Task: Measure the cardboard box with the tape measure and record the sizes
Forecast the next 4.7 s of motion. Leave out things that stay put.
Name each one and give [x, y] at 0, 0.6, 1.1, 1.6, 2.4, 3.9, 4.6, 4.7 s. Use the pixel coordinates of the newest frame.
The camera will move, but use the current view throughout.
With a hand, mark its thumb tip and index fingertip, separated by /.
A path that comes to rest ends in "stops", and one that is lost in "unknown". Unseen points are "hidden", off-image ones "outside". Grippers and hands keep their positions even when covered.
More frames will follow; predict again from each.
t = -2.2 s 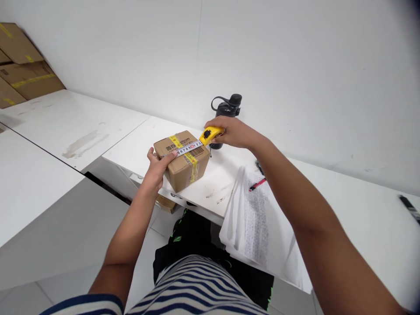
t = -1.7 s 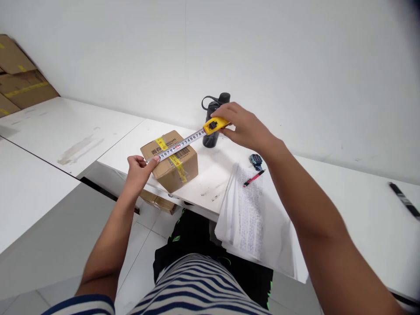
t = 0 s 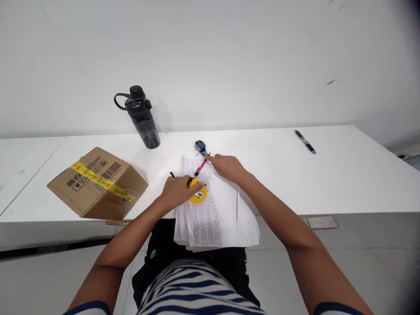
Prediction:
red and black pen: [200, 167] [230, 167] [235, 168] [236, 175] [235, 177] [236, 174] stops
left hand: [203, 187]/[189, 191] [205, 153]/[202, 139] [205, 150]/[204, 144] [204, 150]/[205, 144] [204, 150]/[204, 140] [204, 151]/[204, 143] [203, 150]/[207, 147] [203, 150]/[207, 147]
right hand: [214, 166]/[205, 159] [224, 158]/[218, 155] [227, 158]/[219, 160] [216, 170]/[225, 181] stops

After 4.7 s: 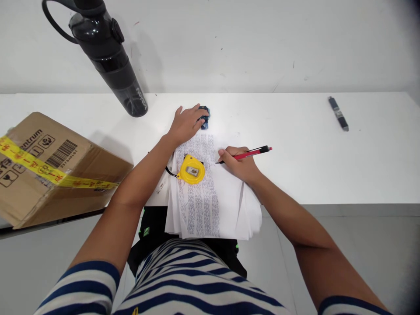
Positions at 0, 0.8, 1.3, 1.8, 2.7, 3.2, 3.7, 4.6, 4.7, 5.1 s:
left hand: [202, 120]/[208, 116] [202, 122]/[205, 106] [201, 121]/[205, 106] [202, 121]/[207, 109] [203, 122]/[208, 111] [203, 122]/[205, 103] [202, 122]/[206, 104] [200, 122]/[201, 106] stops
right hand: [216, 151]/[225, 165] [222, 147]/[215, 163] [219, 150]/[226, 165] [222, 149]/[229, 164] [221, 148]/[224, 163] [218, 150]/[228, 167] [218, 151]/[228, 166] [220, 146]/[222, 162] stops

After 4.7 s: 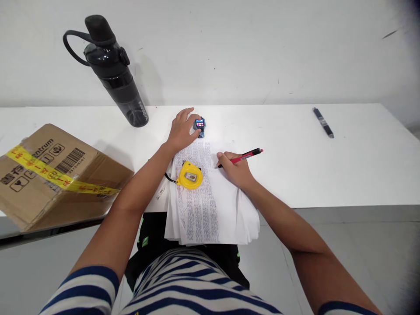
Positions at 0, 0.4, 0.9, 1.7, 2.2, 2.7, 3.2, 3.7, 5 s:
yellow tape measure: [190, 176] [190, 176] [190, 176] [174, 187] [171, 192] [171, 199] [102, 269] [110, 208] [69, 137]
red and black pen: [240, 158] [240, 158] [238, 162] [229, 159] [213, 164] [202, 161] stops
left hand: [197, 131]/[199, 120] [200, 130]/[200, 118] [189, 154]/[192, 145] [170, 205]/[165, 179] [157, 210]/[156, 194] [157, 211]/[159, 202] [55, 260]/[61, 256] [21, 155]/[16, 153] outside
right hand: [217, 153]/[219, 167] [216, 152]/[218, 167] [220, 153]/[213, 166] [212, 160]/[208, 154] [217, 160]/[214, 149] [162, 212]/[174, 190] unknown

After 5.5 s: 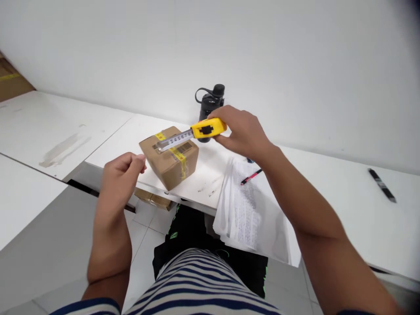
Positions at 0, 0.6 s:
yellow tape measure: [209, 129] [248, 189]
left hand: [145, 160]/[144, 175] [260, 184]/[246, 185]
right hand: [216, 135]/[208, 124] [261, 195]/[252, 180]

